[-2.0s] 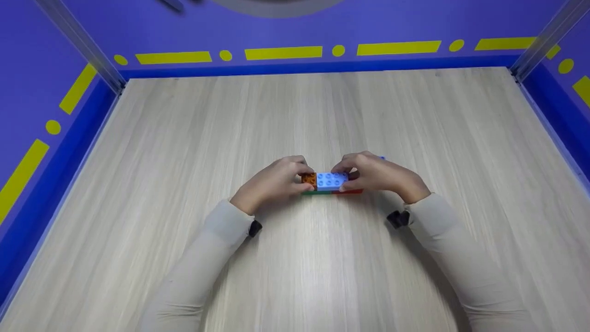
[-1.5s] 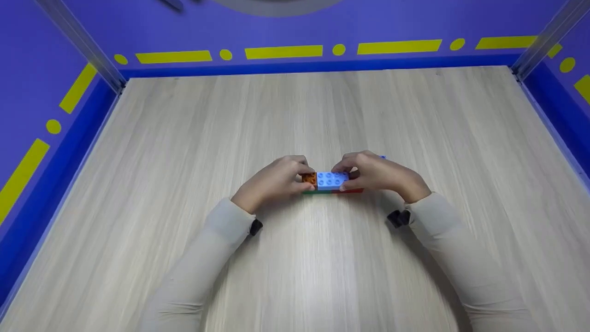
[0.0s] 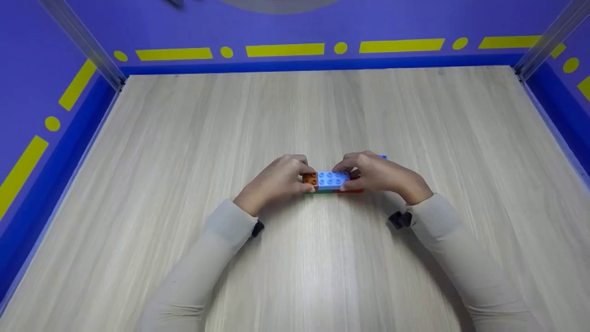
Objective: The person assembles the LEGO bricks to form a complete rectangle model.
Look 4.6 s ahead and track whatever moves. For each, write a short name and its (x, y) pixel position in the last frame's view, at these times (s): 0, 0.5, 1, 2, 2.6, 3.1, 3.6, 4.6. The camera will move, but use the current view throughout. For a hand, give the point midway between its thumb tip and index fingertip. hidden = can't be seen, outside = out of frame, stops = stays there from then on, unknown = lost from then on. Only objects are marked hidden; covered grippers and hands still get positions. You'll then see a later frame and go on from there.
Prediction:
right hand: (340, 185) (341, 185) (344, 183) (369, 166) (379, 166) (384, 167) stops

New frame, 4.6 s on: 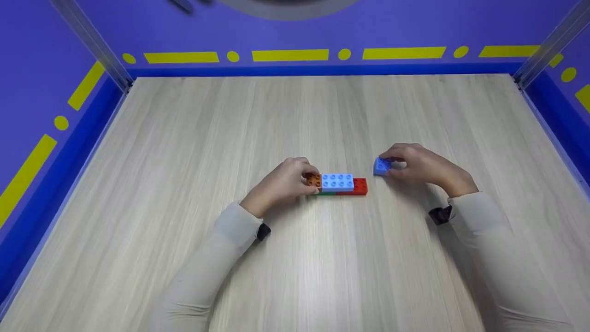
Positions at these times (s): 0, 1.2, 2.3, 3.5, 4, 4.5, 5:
small blue square LEGO brick: (381, 167) (372, 170) (362, 178) (360, 181) stops
right hand: (387, 170) (378, 173) (367, 183) stops

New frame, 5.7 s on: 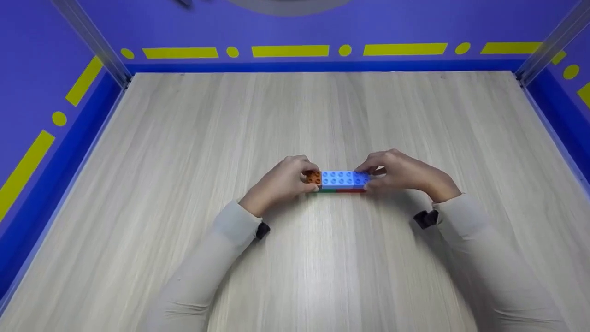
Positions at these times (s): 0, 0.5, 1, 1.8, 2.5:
multicolored LEGO brick assembly: (337, 182) (337, 181) (338, 177) (337, 155) (338, 149)
small blue square LEGO brick: (360, 179) (361, 178) (361, 173) (359, 151) (359, 143)
left hand: (322, 186) (318, 183) (317, 177) (316, 150) (316, 146)
right hand: (364, 183) (364, 184) (366, 176) (365, 150) (365, 142)

